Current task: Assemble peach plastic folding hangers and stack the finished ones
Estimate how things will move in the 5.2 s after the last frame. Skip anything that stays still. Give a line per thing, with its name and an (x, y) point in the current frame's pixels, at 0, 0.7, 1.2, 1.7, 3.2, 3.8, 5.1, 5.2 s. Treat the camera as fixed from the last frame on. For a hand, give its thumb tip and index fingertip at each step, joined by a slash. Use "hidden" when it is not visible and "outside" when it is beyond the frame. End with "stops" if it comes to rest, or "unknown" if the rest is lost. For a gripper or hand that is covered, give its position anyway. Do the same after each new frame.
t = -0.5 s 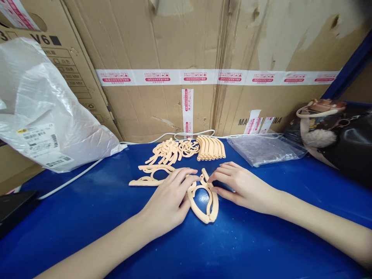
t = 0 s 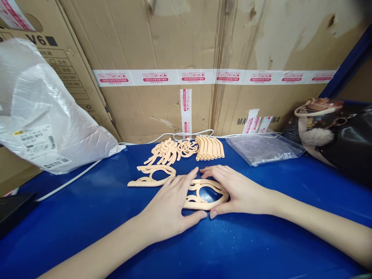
folded peach plastic hanger: (203, 195) (198, 182) (194, 179) (154, 173) stops
left hand: (203, 213)/(199, 172) (199, 198)/(197, 171) (193, 194)/(195, 163) (146, 180)/(150, 156) (152, 184)/(157, 160) (137, 184)/(144, 156) stops
right hand: (212, 217)/(202, 181) (212, 175)/(220, 183) (214, 169)/(214, 184) (210, 202)/(199, 181) stops

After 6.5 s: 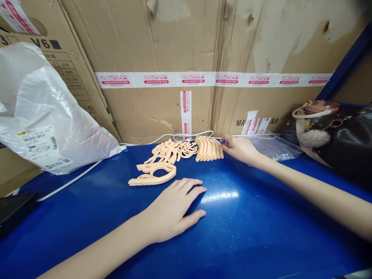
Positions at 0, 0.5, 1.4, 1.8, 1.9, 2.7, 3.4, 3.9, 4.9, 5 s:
long peach hanger arm: (221, 148) (225, 148) (202, 208) (203, 203) (204, 204) stops
long peach hanger arm: (218, 148) (222, 145) (202, 204) (202, 197) stops
peach plastic hanger hook: hidden hidden hidden hidden hidden (187, 144) (211, 177) stops
left hand: (204, 212)/(209, 192) (202, 213)/(209, 192) (201, 209)/(194, 207) (193, 204)/(187, 202) (194, 207)/(188, 203) (195, 208)/(185, 203) (199, 207)/(187, 205) (198, 206)/(186, 203) (157, 147)/(149, 151) (158, 148)/(150, 152)
right hand: (221, 145)/(221, 143) (219, 147)/(224, 142) (203, 215)/(206, 209) (193, 174)/(196, 170) (194, 158)/(195, 157) (191, 148)/(190, 148) (217, 190)/(220, 190) (218, 186)/(221, 186) (226, 167)/(236, 176) (228, 168)/(236, 176)

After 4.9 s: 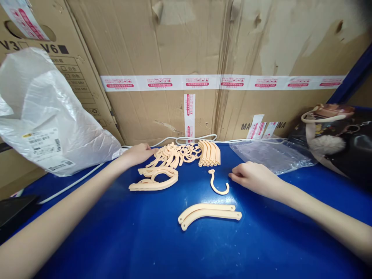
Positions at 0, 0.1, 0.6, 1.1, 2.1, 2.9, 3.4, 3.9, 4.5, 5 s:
long peach hanger arm: (209, 213) (209, 213) (209, 213) (209, 213) (209, 213) (209, 213) (209, 213) (210, 213) (215, 216) (164, 200)
peach plastic hanger hook: (216, 187) (216, 187) (216, 187) (216, 187) (220, 187) (226, 183) (221, 175) (219, 181) stops
short notched peach hanger extension: hidden (153, 155) (153, 148) (196, 178) (202, 181) (197, 183) stops
short notched peach hanger extension: hidden (153, 157) (151, 156) (193, 185) (201, 184) (197, 186) stops
left hand: (159, 151)/(151, 155) (160, 152)/(152, 156) (163, 146)/(156, 147) (200, 175)/(200, 172) (205, 175)/(205, 170) (197, 204)/(200, 190) (196, 205)/(199, 188) (193, 227)/(185, 225) (197, 203)/(191, 203) (191, 198)/(184, 212)
right hand: (231, 174)/(241, 185) (233, 175)/(241, 185) (229, 166)/(237, 178) (232, 170)/(234, 178) (226, 177)/(216, 175) (226, 175)/(226, 177) (214, 189)/(214, 191) (212, 192)/(213, 196) (213, 192)/(211, 196) (214, 196)/(212, 195)

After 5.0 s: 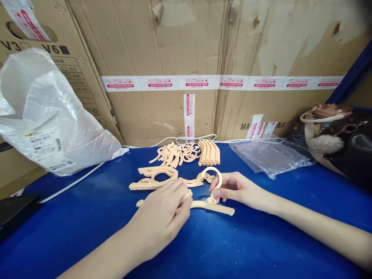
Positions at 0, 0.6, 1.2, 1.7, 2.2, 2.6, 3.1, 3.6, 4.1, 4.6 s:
long peach hanger arm: (164, 199) (175, 201) (184, 200) (185, 204) (182, 203) (181, 202) (182, 202) (181, 202) (181, 201) (174, 205)
peach plastic hanger hook: (216, 181) (216, 183) (217, 175) (215, 179) (218, 179) (219, 175) (218, 174) (217, 175) (215, 177) (194, 163)
left hand: (191, 196)/(184, 210) (194, 201)/(196, 206) (200, 205)/(201, 207) (202, 209)/(203, 205) (202, 210)/(205, 197) (202, 207)/(203, 197) (204, 206)/(199, 200) (203, 205)/(199, 201) (201, 203)/(200, 200) (192, 193)/(195, 186)
right hand: (213, 195)/(212, 194) (213, 196)/(211, 193) (214, 185)/(210, 174) (213, 187)/(208, 176) (214, 187)/(210, 171) (215, 186)/(210, 163) (213, 183)/(208, 158) (212, 185)/(206, 159) (211, 185)/(205, 161) (207, 212)/(202, 205)

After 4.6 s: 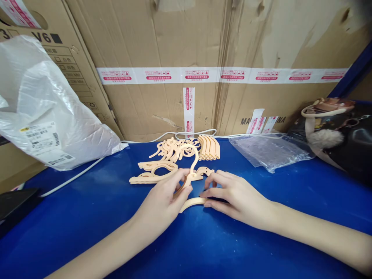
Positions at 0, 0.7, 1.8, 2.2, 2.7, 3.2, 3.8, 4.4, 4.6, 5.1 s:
long peach hanger arm: (174, 198) (171, 206) (172, 214) (173, 213) (182, 213) (168, 216) (216, 199) (228, 185) (229, 188) (225, 188)
long peach hanger arm: (205, 202) (217, 191) (217, 198) (218, 198) (219, 194) (208, 181) (226, 161) (225, 165) (224, 166) (220, 167)
peach plastic hanger hook: (194, 157) (188, 161) (192, 167) (194, 167) (202, 177) (199, 177) (219, 166) (225, 174) (223, 174) (219, 174)
short notched peach hanger extension: (198, 174) (198, 174) (198, 174) (198, 174) (198, 174) (198, 174) (198, 174) (199, 178) (196, 185) (189, 190)
short notched peach hanger extension: (198, 176) (198, 176) (198, 176) (198, 176) (198, 176) (198, 176) (198, 176) (198, 177) (195, 182) (189, 186)
left hand: (192, 186)/(195, 179) (192, 178)/(197, 180) (199, 187)/(200, 184) (200, 189)/(201, 186) (202, 198)/(206, 204) (207, 210)/(201, 214) (218, 203)/(211, 202) (207, 198)/(211, 182) (194, 200)/(205, 187) (180, 198)/(200, 189)
right hand: (207, 204)/(201, 198) (210, 195)/(211, 194) (211, 200)/(207, 199) (210, 199)/(212, 206) (212, 202)/(219, 199) (213, 198)/(213, 182) (228, 166)/(226, 169) (236, 165)/(231, 169) (231, 164)/(229, 169) (226, 165)/(227, 170)

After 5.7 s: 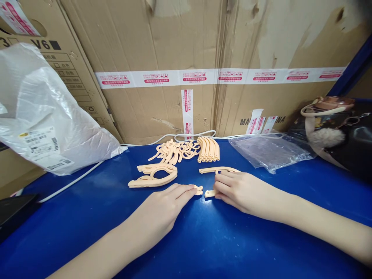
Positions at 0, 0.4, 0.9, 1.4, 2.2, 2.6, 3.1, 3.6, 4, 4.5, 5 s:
long peach hanger arm: (227, 192) (228, 194) (228, 191) (228, 196) (228, 199) (226, 203) (223, 202) (224, 201) (223, 202) stops
long peach hanger arm: (221, 169) (225, 166) (223, 161) (222, 162) (222, 164) (220, 169) (218, 173) stops
peach plastic hanger hook: (219, 172) (224, 173) (223, 169) (222, 170) (224, 173) (220, 177) (218, 181) stops
short notched peach hanger extension: (187, 192) (187, 192) (185, 191) (187, 203) (186, 210) (187, 214) (185, 215) (187, 212) (186, 213) (186, 215) (185, 218)
left hand: (179, 200)/(199, 191) (177, 199)/(200, 190) (181, 193)/(194, 181) (196, 206)/(199, 204) (201, 213)/(196, 212) (198, 213)/(191, 215) (197, 210)/(189, 211) (197, 208)/(188, 210) (197, 208)/(188, 210) (197, 209)/(187, 214) (196, 210)/(187, 216)
right hand: (215, 195)/(220, 197) (215, 199)/(220, 200) (214, 198)/(212, 191) (214, 203)/(206, 194) (213, 209)/(213, 201) (212, 214)/(211, 207) (211, 213)/(211, 212) (209, 210)/(212, 211) (209, 211)/(214, 213) (208, 211)/(213, 212) (208, 214)/(213, 212)

